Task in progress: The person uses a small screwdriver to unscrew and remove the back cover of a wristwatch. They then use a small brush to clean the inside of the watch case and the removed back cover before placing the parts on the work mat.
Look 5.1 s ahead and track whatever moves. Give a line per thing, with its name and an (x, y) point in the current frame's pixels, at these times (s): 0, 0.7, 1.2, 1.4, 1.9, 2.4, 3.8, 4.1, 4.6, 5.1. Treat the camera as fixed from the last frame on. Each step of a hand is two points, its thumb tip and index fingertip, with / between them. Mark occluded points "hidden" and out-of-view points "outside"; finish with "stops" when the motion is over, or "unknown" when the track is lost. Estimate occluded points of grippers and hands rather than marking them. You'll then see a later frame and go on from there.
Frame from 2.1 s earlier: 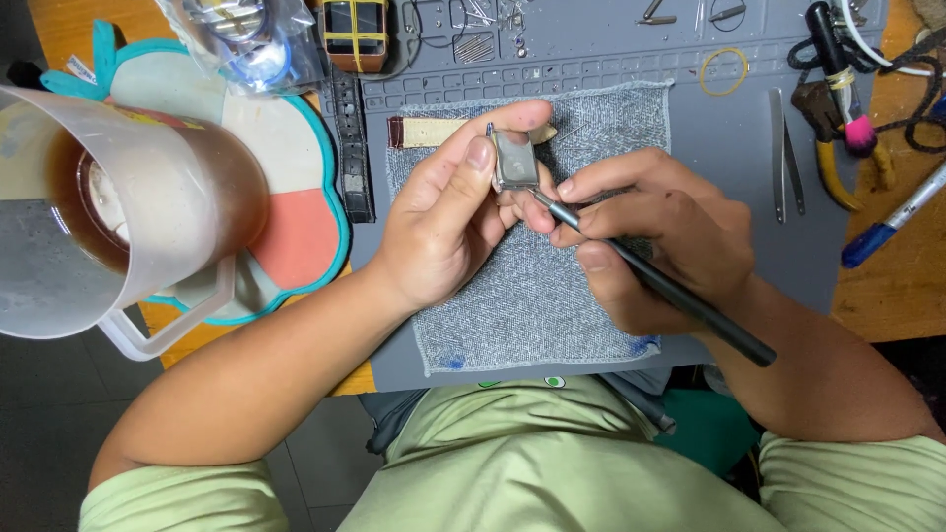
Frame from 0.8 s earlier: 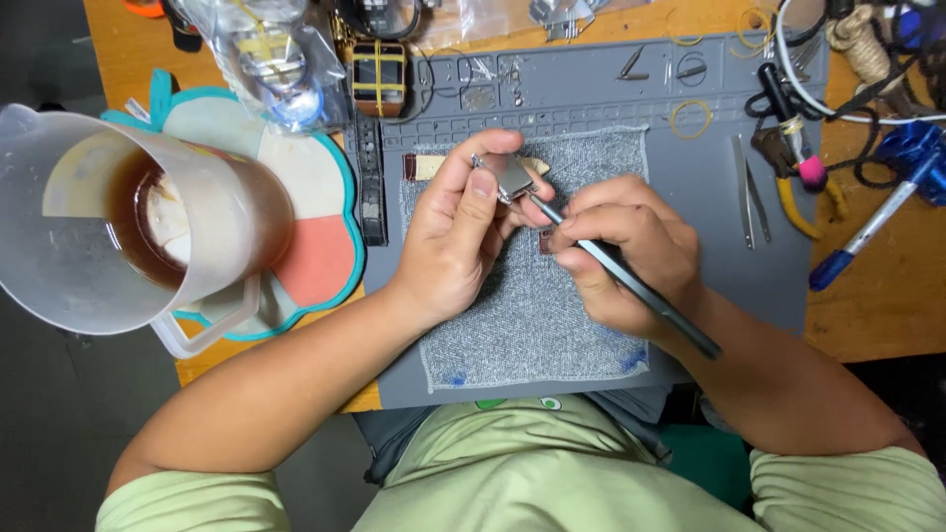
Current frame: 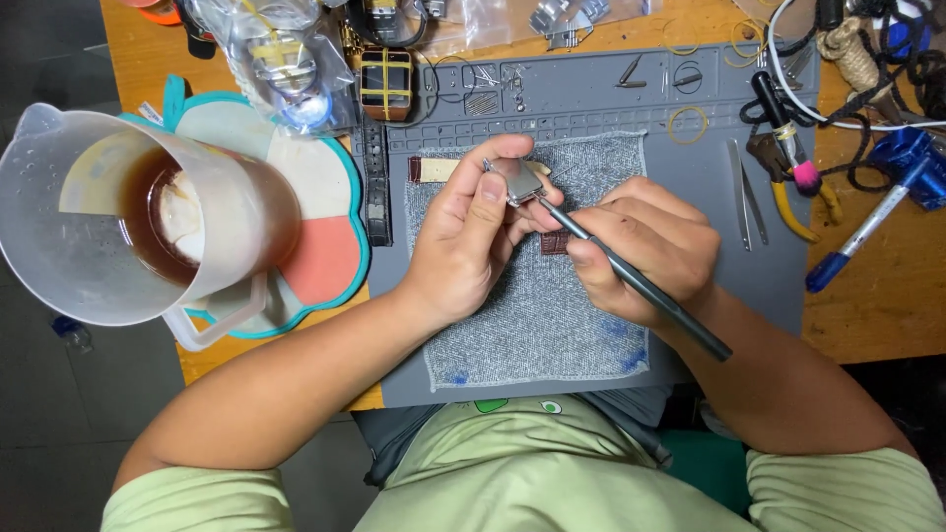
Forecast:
rectangular silver watch case: (513, 179) (516, 180) (521, 178) (521, 178) (524, 181) (536, 201) (537, 204) (532, 201) (535, 208) (552, 226)
black pen-shaped screwdriver tool: (634, 278) (632, 276) (636, 273) (633, 275) (644, 278) (652, 288) (632, 296) (627, 298) (650, 295) (723, 270)
silver watch back cover: (516, 177) (519, 177) (525, 174) (525, 174) (529, 176) (542, 199) (543, 198) (537, 197) (543, 206) (560, 228)
left hand: (495, 183)/(529, 148) (499, 184)/(533, 146) (505, 184)/(531, 132) (505, 182)/(528, 129) (516, 195)/(528, 132) (547, 235)/(538, 158) (544, 213)/(549, 171) (540, 214)/(541, 163) (547, 222)/(542, 183) (565, 267)/(568, 210)
right hand: (578, 240)/(573, 225) (575, 249)/(570, 229) (577, 261)/(569, 231) (577, 263)/(570, 232) (589, 254)/(577, 237) (598, 264)/(588, 251) (572, 257)/(582, 243) (568, 252)/(576, 243) (588, 254)/(593, 258) (681, 228)/(686, 126)

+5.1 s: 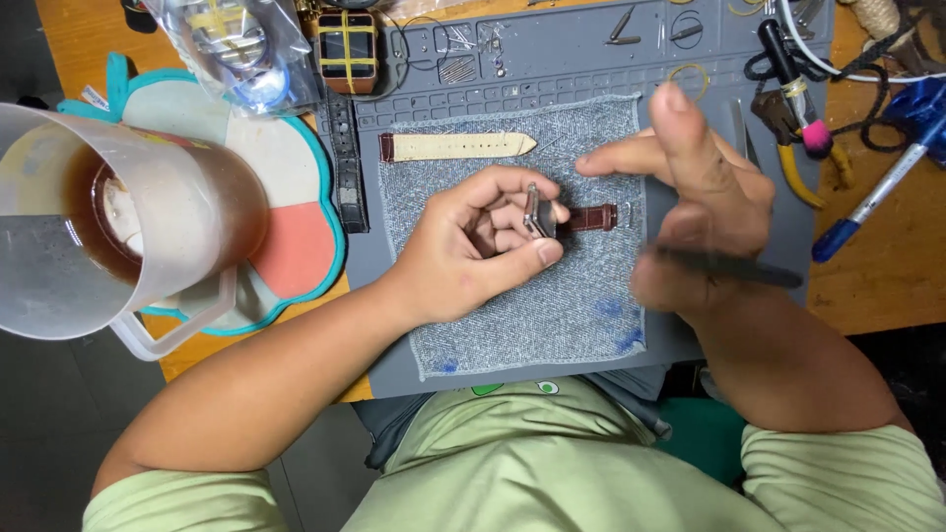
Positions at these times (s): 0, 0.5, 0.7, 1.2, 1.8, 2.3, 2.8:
rectangular silver watch case: (537, 213) (516, 186) (537, 191) (545, 212) (555, 239) (549, 222) (546, 243)
black pen-shaped screwdriver tool: (721, 266) (661, 357) (649, 376) (627, 429) (604, 485) (726, 166) (751, 156)
silver watch back cover: (545, 214) (524, 184) (549, 191) (554, 212) (559, 238) (554, 224) hidden
left hand: (552, 257)/(553, 194) (532, 216)/(522, 172) (554, 223)/(543, 179) (559, 236)/(546, 228) (568, 275)/(570, 224) (560, 260)/(566, 208) (545, 270)/(573, 231)
right hand: (675, 216)/(681, 97) (615, 127)/(624, 125) (698, 242)/(699, 270) (527, 391)/(518, 380) (620, 470)/(605, 458) (711, 214)/(718, 199) (553, 263)/(540, 214)

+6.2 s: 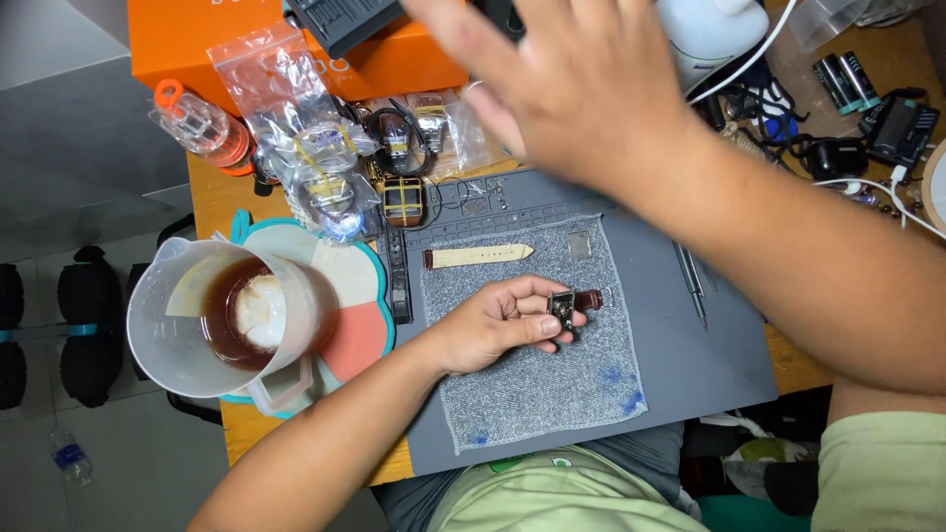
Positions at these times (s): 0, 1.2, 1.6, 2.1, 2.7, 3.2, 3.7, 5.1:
rectangular silver watch case: (560, 309) (541, 263) (543, 264) (547, 265) (546, 273) (545, 269) stops
black watch dial with movement: (562, 310) (542, 269) (546, 270) (551, 271) (550, 279) (549, 272) stops
left hand: (555, 327)/(572, 300) (529, 278)/(534, 271) (530, 275)/(540, 271) (540, 279)/(548, 271) (539, 287)/(552, 253) (542, 288)/(543, 265) (532, 280)/(523, 244) (529, 280)/(528, 253)
right hand: (473, 76)/outside (548, 274)/(556, 251) (549, 270)/(554, 250) (540, 282)/(555, 246) (541, 288)/(551, 256) (544, 284)/(554, 260) (557, 269)/(558, 241) (563, 266)/(549, 238)

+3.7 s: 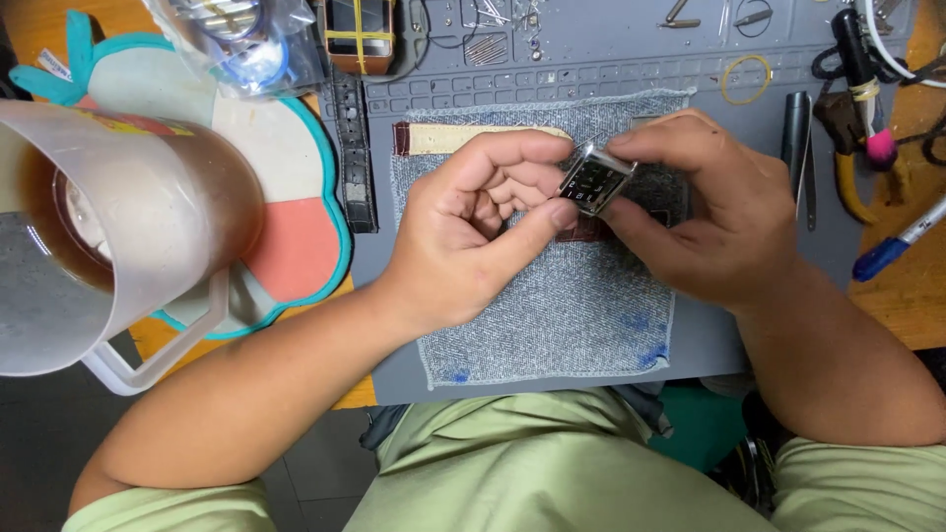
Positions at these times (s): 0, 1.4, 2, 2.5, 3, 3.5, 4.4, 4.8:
rectangular silver watch case: (596, 179) (594, 187) (578, 185) (598, 249) (604, 226) (579, 204) (552, 172) (556, 174)
black watch dial with movement: (593, 183) (583, 187) (645, 159) (649, 194) (660, 193) (670, 193) stops
small brush with pink bristles: (863, 90) (863, 90) (863, 90) (863, 90) (863, 90) (872, 83) (654, 201) (678, 228)
left hand: (564, 213)/(561, 146) (559, 213)/(567, 167) (547, 202)/(568, 145) (563, 264)/(585, 225) (589, 264)/(617, 248) (566, 231)/(551, 241) (531, 174)/(569, 124) (540, 181)/(558, 103)
right hand: (606, 193)/(621, 146) (618, 191)/(603, 135) (670, 143)/(638, 127) (686, 175)/(634, 173) (615, 232)/(618, 229) outside (622, 205)/(654, 187) (635, 230)/(681, 207)

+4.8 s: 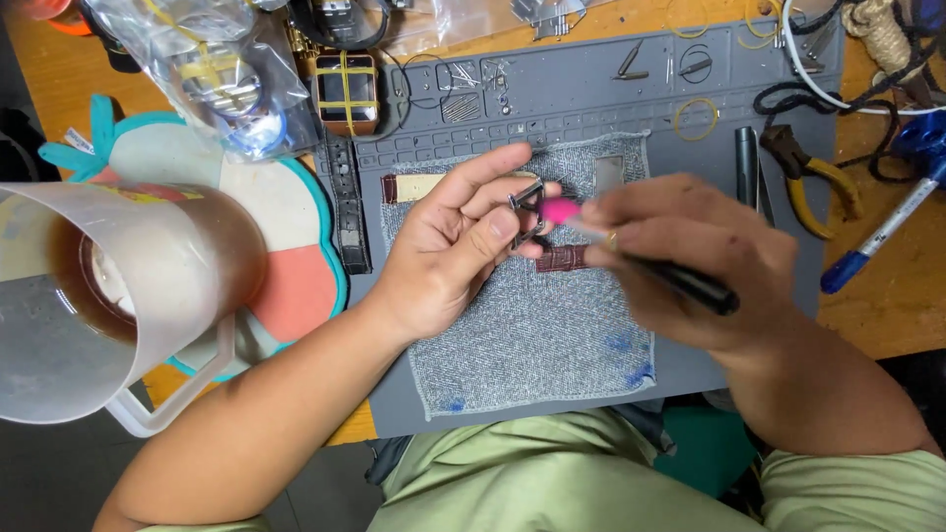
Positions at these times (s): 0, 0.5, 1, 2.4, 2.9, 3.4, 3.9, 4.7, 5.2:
rectangular silver watch case: (525, 214) (538, 219) (533, 217) (532, 218) (537, 222) (533, 231) (532, 232) (530, 220) (530, 225)
small brush with pink bristles: (639, 256) (635, 261) (617, 275) (580, 294) (608, 258) (632, 268) (646, 248) (631, 271) (689, 268)
left hand: (509, 222)/(523, 152) (519, 234)/(535, 179) (513, 232)/(524, 164) (513, 228)/(523, 174) (514, 231)/(528, 181) (517, 234)/(535, 198) (512, 237)/(519, 164) (510, 233)/(521, 170) (505, 227)/(531, 189)
right hand: (592, 262)/(624, 242) (604, 288)/(628, 260) (588, 310)/(600, 281) (554, 308)/(562, 302) (579, 271)/(592, 258) (596, 273)/(605, 264) (600, 240)/(635, 238) (593, 292)/(609, 269) (660, 281)/(658, 255)

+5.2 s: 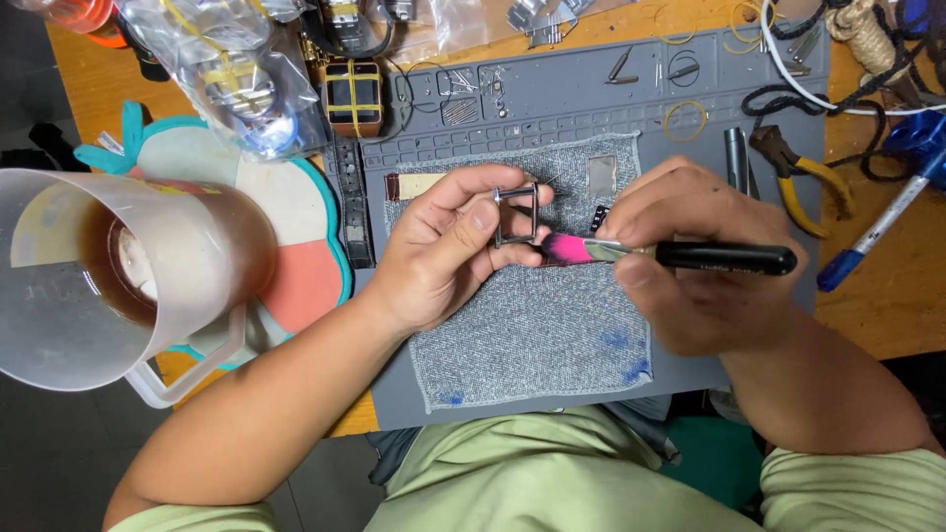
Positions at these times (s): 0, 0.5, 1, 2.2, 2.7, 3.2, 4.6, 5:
rectangular silver watch case: (516, 214) (516, 213) (531, 258) (552, 234) (552, 248) (551, 267) (537, 221) (538, 222)
black pen-shaped screwdriver tool: (736, 163) (736, 163) (736, 163) (736, 163) (734, 171) (709, 174) (631, 217) (644, 224)
small brush with pink bristles: (665, 254) (598, 269) (617, 225) (688, 218) stops
left hand: (492, 216)/(517, 182) (492, 208)/(521, 182) (524, 245)/(531, 201) (540, 271)/(556, 208) (540, 282)/(559, 219) (529, 285)/(573, 230) (523, 245)/(539, 182) (523, 243)/(544, 188)
right hand: (628, 258)/(628, 236) (556, 279)/(566, 251) (567, 255)/(563, 226) (741, 197)/(745, 188) (751, 188)/(761, 170) (719, 209)/(730, 174) (647, 271)/(666, 245) (650, 270)/(636, 247)

